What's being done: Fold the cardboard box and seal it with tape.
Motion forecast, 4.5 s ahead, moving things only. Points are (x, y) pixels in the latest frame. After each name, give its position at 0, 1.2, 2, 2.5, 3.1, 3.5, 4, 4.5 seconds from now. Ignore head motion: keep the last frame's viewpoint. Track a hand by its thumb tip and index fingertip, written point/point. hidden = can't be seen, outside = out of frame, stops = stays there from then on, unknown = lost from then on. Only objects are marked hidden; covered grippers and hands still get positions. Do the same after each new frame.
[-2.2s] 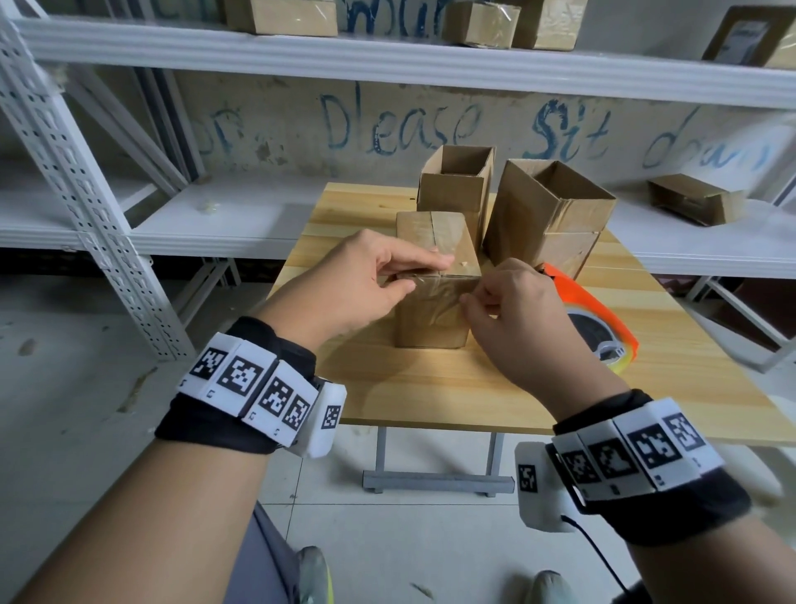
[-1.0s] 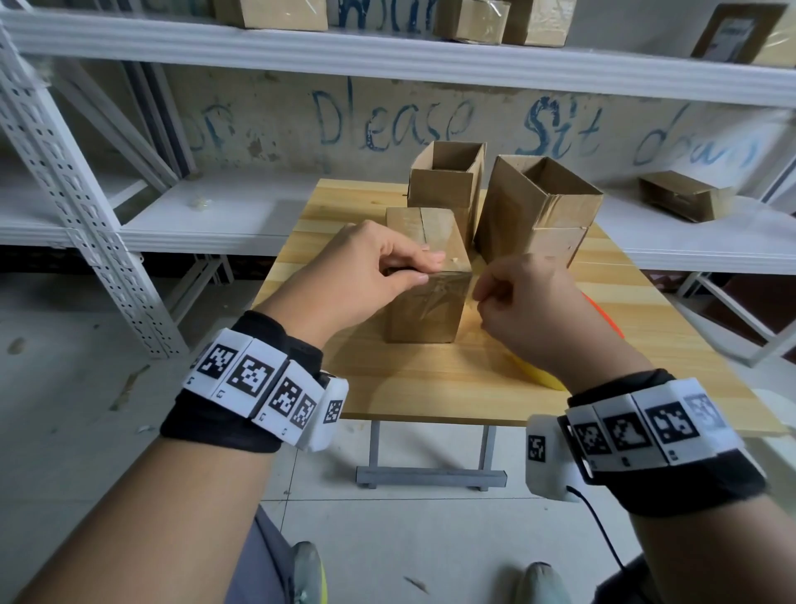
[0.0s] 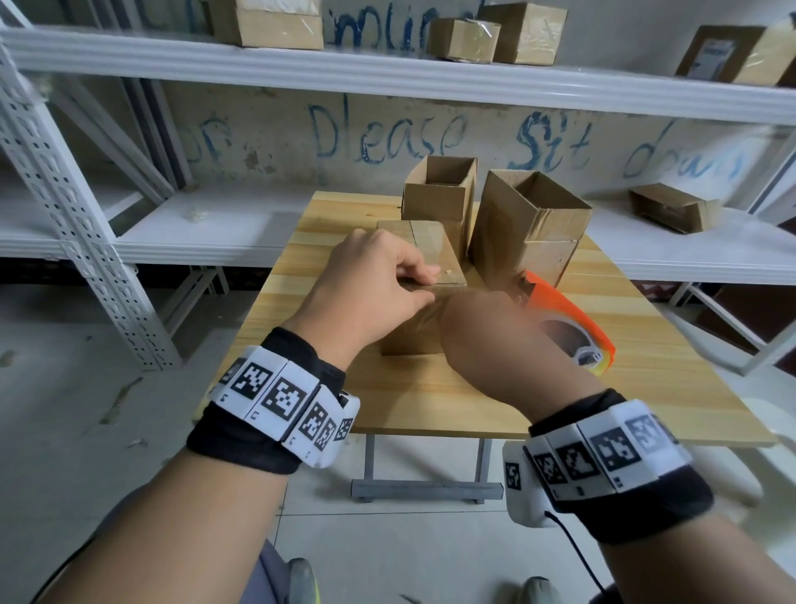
small taped cardboard box: (423, 289) (421, 291) (422, 292) (423, 295) (426, 299) (418, 310) stops
left hand: (434, 295)/(435, 278) (401, 301)/(436, 278) (389, 299)/(441, 283) (418, 311)/(454, 270) (438, 317)/(459, 274) (401, 261)/(357, 253) (380, 266)/(380, 290) (385, 262)/(371, 285)
right hand: (451, 327)/(449, 337) (470, 321)/(472, 336) (459, 329)/(450, 334) (456, 319)/(455, 323) (414, 338)/(458, 262) (452, 314)/(451, 258) (470, 273)/(491, 259) (468, 276)/(462, 273)

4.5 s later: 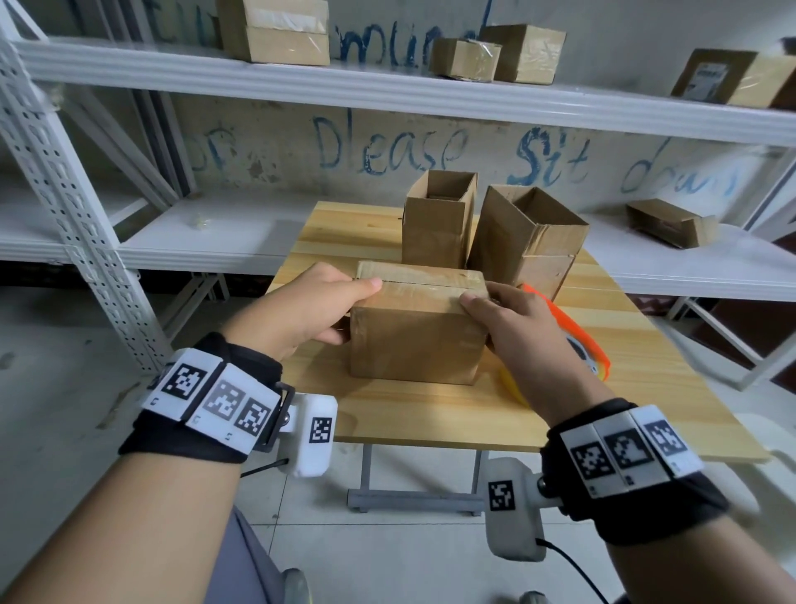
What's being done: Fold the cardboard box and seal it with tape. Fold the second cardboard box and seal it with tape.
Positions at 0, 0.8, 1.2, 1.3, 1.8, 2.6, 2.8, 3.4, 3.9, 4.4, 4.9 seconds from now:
small taped cardboard box: (417, 323) (415, 331) (425, 331) (420, 328) (388, 314) (338, 277) (344, 273) (333, 224) (330, 214) stops
narrow brown cardboard box: (439, 222) (439, 222) (439, 222) (439, 222) (439, 222) (439, 222) (439, 222) (439, 222) (425, 218) (411, 228) (464, 232)
left hand: (386, 274)/(371, 296) (386, 277)/(357, 303) (393, 347)/(374, 260) (380, 344)/(369, 256) (374, 334)/(344, 259) (338, 292)/(319, 245) (331, 278)/(334, 265) (360, 303)/(360, 236) (363, 295)/(359, 263) (356, 283)/(363, 273) (353, 258)/(354, 229)
right hand: (467, 289)/(461, 286) (460, 304)/(455, 293) (472, 288)/(465, 288) (471, 294)/(465, 292) (461, 297)/(450, 297) (453, 300)/(465, 284) (461, 297)/(473, 276) (534, 241)/(526, 224) (445, 213)/(437, 189) (458, 217)/(451, 211) (460, 240)/(512, 240)

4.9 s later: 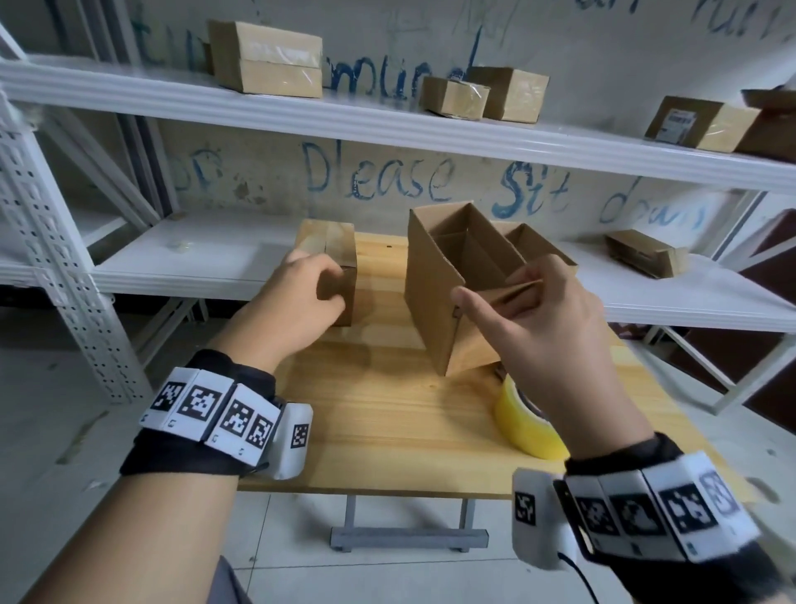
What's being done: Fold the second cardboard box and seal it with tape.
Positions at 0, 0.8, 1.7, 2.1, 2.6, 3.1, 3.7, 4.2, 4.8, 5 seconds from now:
narrow brown cardboard box: (466, 291) (434, 350) (431, 356) (428, 354) (428, 356) (424, 360) (423, 368) (428, 364) (430, 372) (429, 373)
orange tape dispenser with tape roll: (529, 413) (529, 413) (529, 413) (529, 413) (529, 413) (529, 413) (529, 413) (537, 399) (541, 395) (543, 359)
left hand: (345, 297)/(347, 267) (395, 354)/(385, 276) (417, 350)/(397, 313) (423, 344)/(390, 333) (427, 355)/(414, 282) (425, 330)/(399, 265) (413, 326)/(405, 293) (406, 329)/(399, 312) (414, 362)/(398, 341) (413, 359)/(397, 343)
right hand: (458, 290)/(508, 288) (485, 342)/(510, 298) (460, 361)/(502, 290) (459, 356)/(504, 284) (460, 356)/(472, 319) (463, 342)/(483, 314) (472, 341)/(491, 292) (550, 380)/(563, 383) (570, 389)/(578, 383) (582, 362)/(582, 359)

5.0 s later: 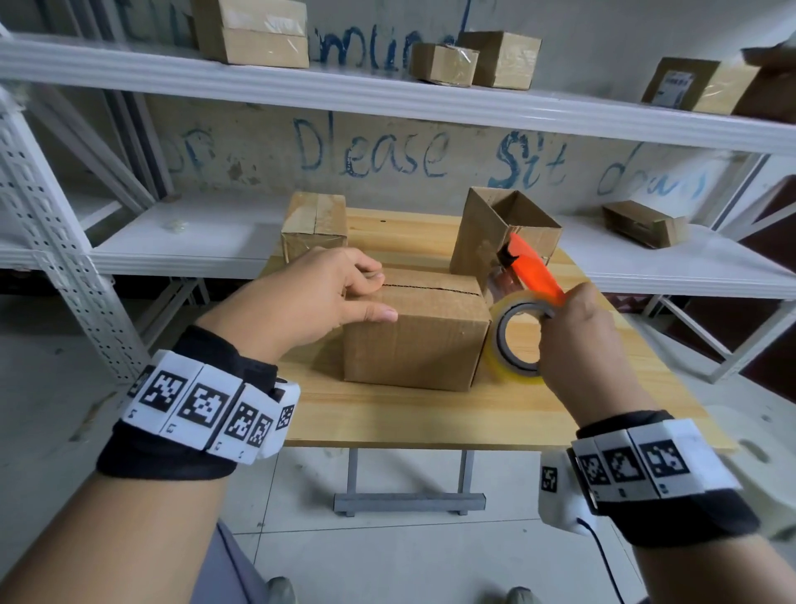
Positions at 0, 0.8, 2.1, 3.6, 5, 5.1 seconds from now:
narrow brown cardboard box: (415, 329) (438, 339) (449, 350) (449, 350) (453, 355) (453, 356)
orange tape dispenser with tape roll: (525, 311) (483, 242) (471, 253) (471, 268) stops
left hand: (399, 314)/(385, 304) (417, 333)/(409, 293) (367, 220)/(396, 237) (355, 296)/(353, 303) (418, 357)/(373, 339) (420, 358)/(389, 336)
right hand: (566, 317)/(565, 313) (525, 253)/(520, 190) (523, 274)/(495, 199) (532, 259)/(486, 206) (511, 255)/(468, 214) (513, 254)/(469, 214)

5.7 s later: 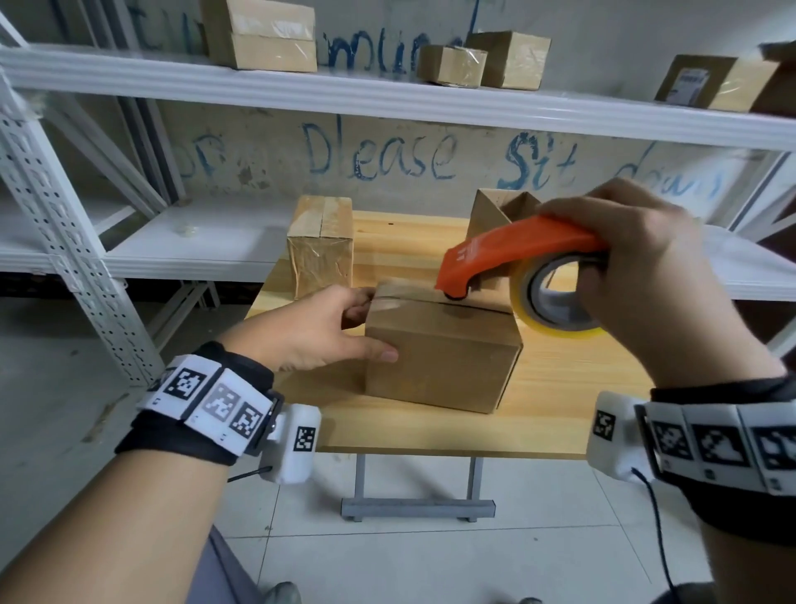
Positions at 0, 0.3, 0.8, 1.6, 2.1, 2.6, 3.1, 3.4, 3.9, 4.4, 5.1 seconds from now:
narrow brown cardboard box: (442, 346) (443, 346) (441, 348) (422, 346) (416, 346) (411, 349) (406, 351) (406, 354) (413, 346) (420, 346) (398, 334)
orange tape dispenser with tape roll: (537, 270) (548, 303) (550, 310) (618, 327) (582, 353) (554, 348) (538, 323) (537, 323) (515, 344) (572, 361) (564, 330)
left hand: (401, 359)/(411, 318) (407, 357)/(403, 333) (406, 358)/(405, 335) (388, 360)/(390, 340) (374, 360)/(376, 333) (372, 363)/(377, 332) (373, 367)/(379, 325) (376, 367)/(378, 327) (381, 361)/(391, 328) (395, 363)/(389, 329) (414, 372)/(382, 272)
right hand: (589, 248)/(541, 202) (614, 306)/(572, 252) (597, 329)/(598, 284) (661, 336)/(639, 293) (641, 361)/(602, 320) (603, 351)/(562, 311) (574, 302)/(555, 285) (568, 293)/(551, 286) (530, 302)/(515, 304) (596, 368)/(608, 369) (584, 335)/(587, 343)

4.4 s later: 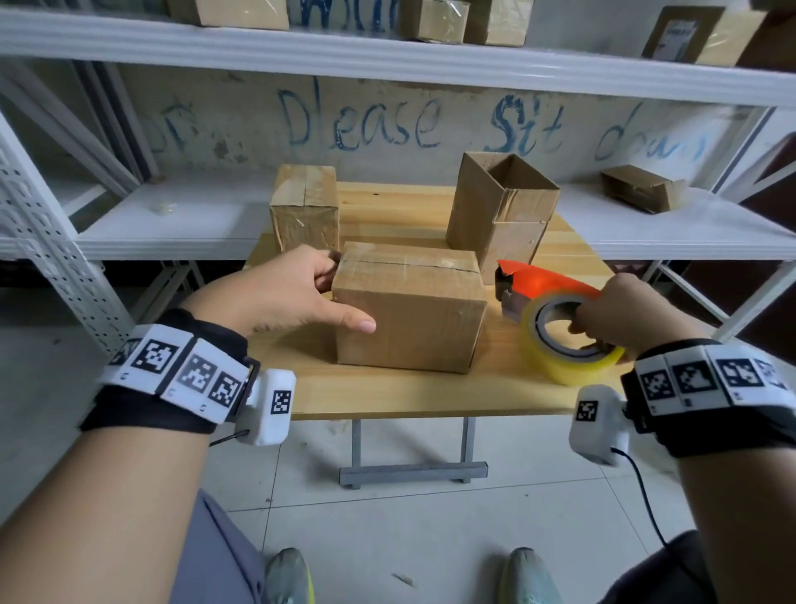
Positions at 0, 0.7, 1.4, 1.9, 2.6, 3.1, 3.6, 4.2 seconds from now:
narrow brown cardboard box: (408, 308) (385, 293) (413, 293) stops
orange tape dispenser with tape roll: (558, 321) (551, 289) (513, 267) (509, 260) (502, 252) (497, 258) (506, 270) (548, 294)
left hand: (384, 327)/(376, 295) (402, 334)/(367, 237) (406, 326)/(406, 232) (380, 227)/(399, 234) (384, 219)/(404, 209) (387, 250)/(383, 235) (374, 259)/(367, 256) (336, 256)/(315, 250)
right hand: (582, 326)/(594, 327) (571, 294)/(574, 301) (552, 285)/(540, 244) (544, 281)/(547, 230) (548, 277)/(550, 225) (555, 281)/(547, 222) (569, 291)/(548, 234) (609, 316)/(594, 260)

